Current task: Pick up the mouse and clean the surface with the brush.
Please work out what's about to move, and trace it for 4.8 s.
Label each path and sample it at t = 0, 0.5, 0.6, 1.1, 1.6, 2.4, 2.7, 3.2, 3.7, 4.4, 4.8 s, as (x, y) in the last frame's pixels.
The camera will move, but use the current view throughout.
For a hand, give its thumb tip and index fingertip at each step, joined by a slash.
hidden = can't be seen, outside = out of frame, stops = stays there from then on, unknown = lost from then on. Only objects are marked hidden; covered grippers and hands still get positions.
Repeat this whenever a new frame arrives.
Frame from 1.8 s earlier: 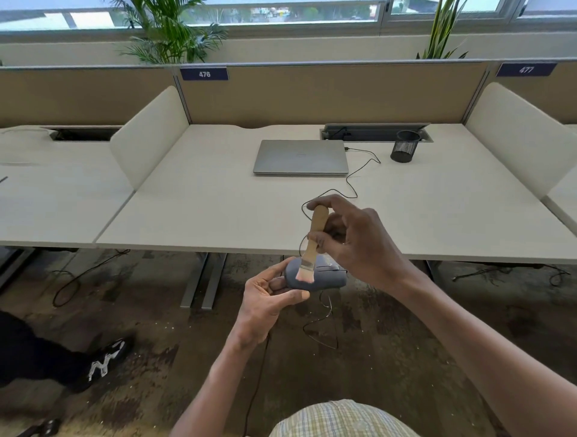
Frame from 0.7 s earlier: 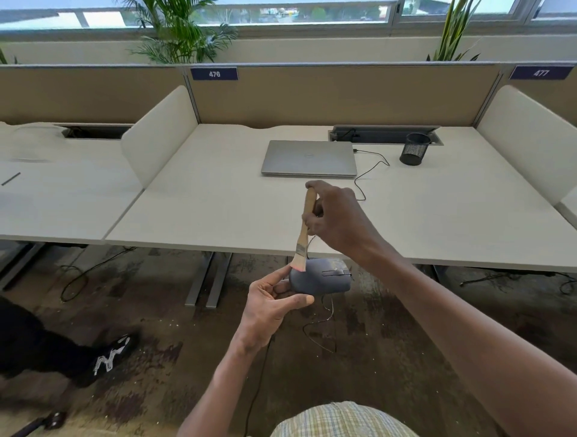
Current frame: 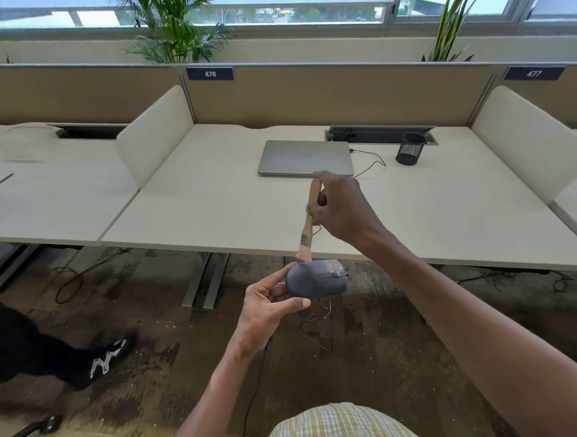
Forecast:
small wooden-handled brush: (310, 219) (305, 222) (306, 228) (311, 230) (311, 236) (328, 236) (334, 240) (340, 235) (340, 237) (354, 239) (362, 238)
left hand: (310, 296)/(298, 262) (307, 302)/(296, 265) (308, 303)/(297, 266) (311, 304)/(299, 267) (304, 302)/(292, 266) (300, 303)/(288, 268) (297, 300)/(283, 267) (298, 306)/(287, 268) (297, 310)/(288, 272) stops
right hand: (315, 205)/(314, 189) (311, 205)/(313, 199) (311, 211)/(313, 206) (317, 213)/(315, 196) (311, 223)/(308, 190) (330, 225)/(332, 192) (334, 231)/(335, 200) (342, 226)/(343, 197) (343, 227)/(340, 199) (361, 230)/(357, 204) (369, 227)/(368, 202)

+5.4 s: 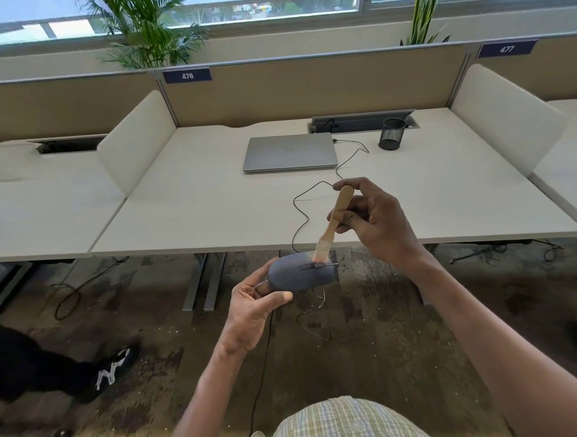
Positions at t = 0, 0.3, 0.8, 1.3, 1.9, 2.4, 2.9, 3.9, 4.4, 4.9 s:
dark gray wired mouse: (302, 271) (301, 269) (302, 274) (307, 276) (307, 275) (306, 275) (306, 282) (300, 282) (300, 285) (299, 280)
small wooden-handled brush: (334, 224) (334, 220) (323, 230) (304, 230) (320, 226) (324, 222) (330, 224) (329, 227) (333, 228) (335, 226)
left hand: (293, 300)/(280, 263) (290, 295)/(279, 261) (291, 300)/(280, 263) (296, 298)/(288, 263) (296, 301)/(286, 265) (293, 301)/(284, 265) (293, 308)/(287, 273) (287, 307)/(283, 272) (285, 312)/(280, 276) (285, 306)/(279, 270)
right hand: (338, 215)/(335, 190) (339, 210)/(339, 184) (327, 219)/(328, 192) (307, 216)/(314, 180) (321, 215)/(329, 176) (326, 211)/(333, 177) (332, 215)/(336, 183) (331, 218)/(336, 186) (336, 217)/(344, 185) (337, 216)/(345, 183)

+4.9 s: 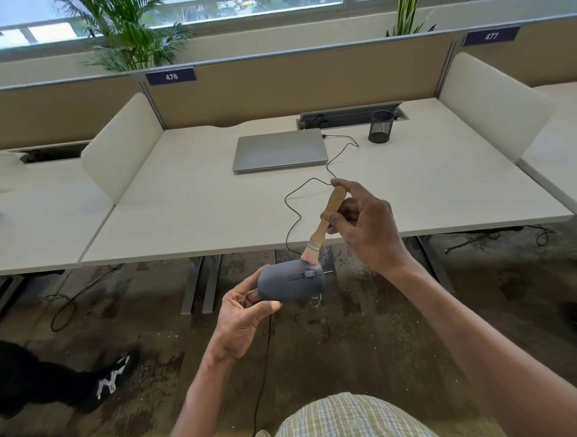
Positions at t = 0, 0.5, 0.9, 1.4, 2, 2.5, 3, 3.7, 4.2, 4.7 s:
dark gray wired mouse: (291, 280) (288, 278) (288, 276) (286, 281) (284, 276) (283, 275) stops
small wooden-handled brush: (325, 224) (328, 227) (325, 227) (320, 230) (322, 230) (323, 226) (325, 224) (326, 222) (314, 232) (309, 225)
left hand: (278, 307)/(271, 271) (276, 305)/(267, 269) (275, 306)/(266, 269) (270, 310)/(264, 273) (275, 307)/(264, 270) (270, 303)/(262, 269) (266, 303)/(261, 268) (266, 304)/(259, 268) (265, 303)/(259, 269) (267, 299)/(259, 265)
right hand: (326, 214)/(332, 180) (329, 215)/(337, 180) (325, 218)/(332, 181) (320, 220)/(326, 183) (323, 221)/(317, 184) (324, 217)/(321, 182) (328, 214)/(334, 190) (327, 212)/(331, 185) (318, 221)/(307, 195) (315, 217)/(307, 193)

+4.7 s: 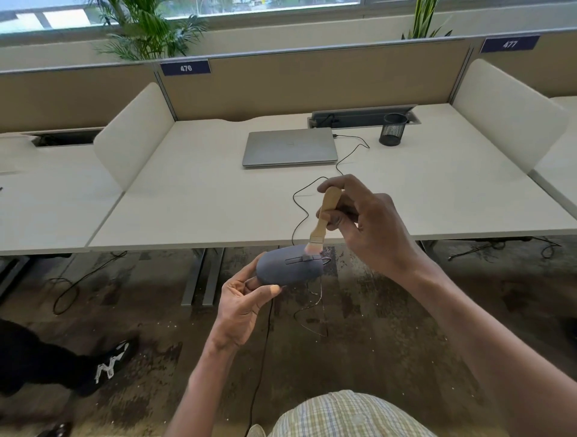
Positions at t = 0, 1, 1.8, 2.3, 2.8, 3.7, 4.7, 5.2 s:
dark gray wired mouse: (289, 266) (286, 256) (292, 258) (294, 260) (295, 254) (288, 245) (292, 247) (292, 253)
small wooden-handled brush: (323, 221) (334, 226) (318, 228) (305, 239) (308, 234) (309, 259) (360, 230) (346, 218)
left hand: (274, 293)/(267, 259) (273, 284)/(266, 254) (282, 283)/(271, 251) (285, 283)/(271, 251) (285, 276)/(273, 246) (284, 267)/(270, 240) (281, 273)/(269, 243) (281, 281)/(272, 248)
right hand: (329, 213)/(323, 189) (342, 223)/(340, 207) (328, 225)/(324, 213) (316, 235)/(309, 221) (323, 234)/(312, 221) (323, 262)/(310, 254) (364, 225)/(370, 215) (367, 214)/(357, 200)

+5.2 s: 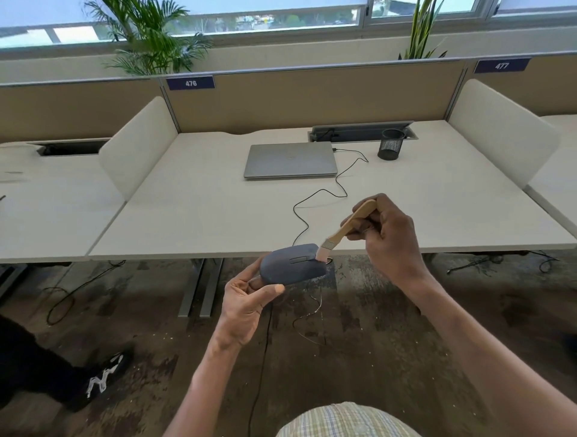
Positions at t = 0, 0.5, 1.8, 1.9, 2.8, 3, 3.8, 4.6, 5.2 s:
dark gray wired mouse: (293, 264) (299, 270) (303, 264) (304, 264) (283, 257) (284, 256) (282, 240) (290, 242) (300, 236)
small wooden-handled brush: (346, 230) (339, 221) (276, 256) (291, 233) (358, 227) (357, 220) (372, 229) (360, 214) (309, 252)
left hand: (282, 292)/(273, 259) (287, 293)/(280, 260) (300, 281)/(291, 262) (298, 283)/(288, 254) (275, 282)/(263, 252) (273, 282)/(264, 248) (273, 271)/(261, 236) (278, 272)/(267, 240) (298, 261)/(284, 235)
right hand: (367, 227)/(357, 213) (361, 214)/(344, 202) (275, 244)/(271, 237) (292, 226)/(290, 211) (367, 220)/(377, 208) (370, 212)/(378, 201) (382, 221)/(390, 212) (368, 214)/(375, 201) (324, 258)/(308, 244)

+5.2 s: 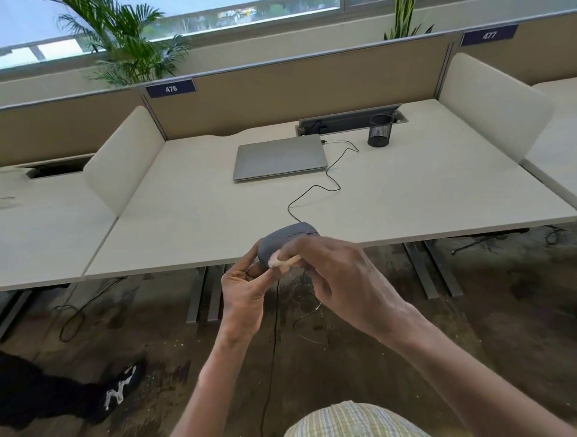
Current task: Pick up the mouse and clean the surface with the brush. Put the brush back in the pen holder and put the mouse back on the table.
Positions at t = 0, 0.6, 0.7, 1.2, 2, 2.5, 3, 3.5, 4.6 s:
dark gray wired mouse: (285, 241) (286, 244) (288, 244) (296, 244) (383, 251) (386, 241) (370, 207) (371, 184) (402, 146)
small wooden-handled brush: (288, 261) (321, 248) (322, 242) (398, 209) (488, 207) (482, 192) (434, 171) (425, 150) (405, 90)
left hand: (284, 267)/(269, 241) (282, 272)/(269, 244) (291, 272)/(272, 244) (292, 266)/(273, 239) (403, 277)/(354, 261) (412, 261)/(361, 253) (389, 226)/(351, 218) (390, 200)/(353, 196) (425, 151)/(391, 159)
right hand: (305, 265)/(286, 253) (326, 250)/(330, 236) (328, 242)/(334, 229) (403, 205)/(412, 194) (494, 205)/(501, 191) (487, 188)/(492, 176) (438, 168)/(440, 158) (429, 147)/(430, 139) (412, 84)/(411, 86)

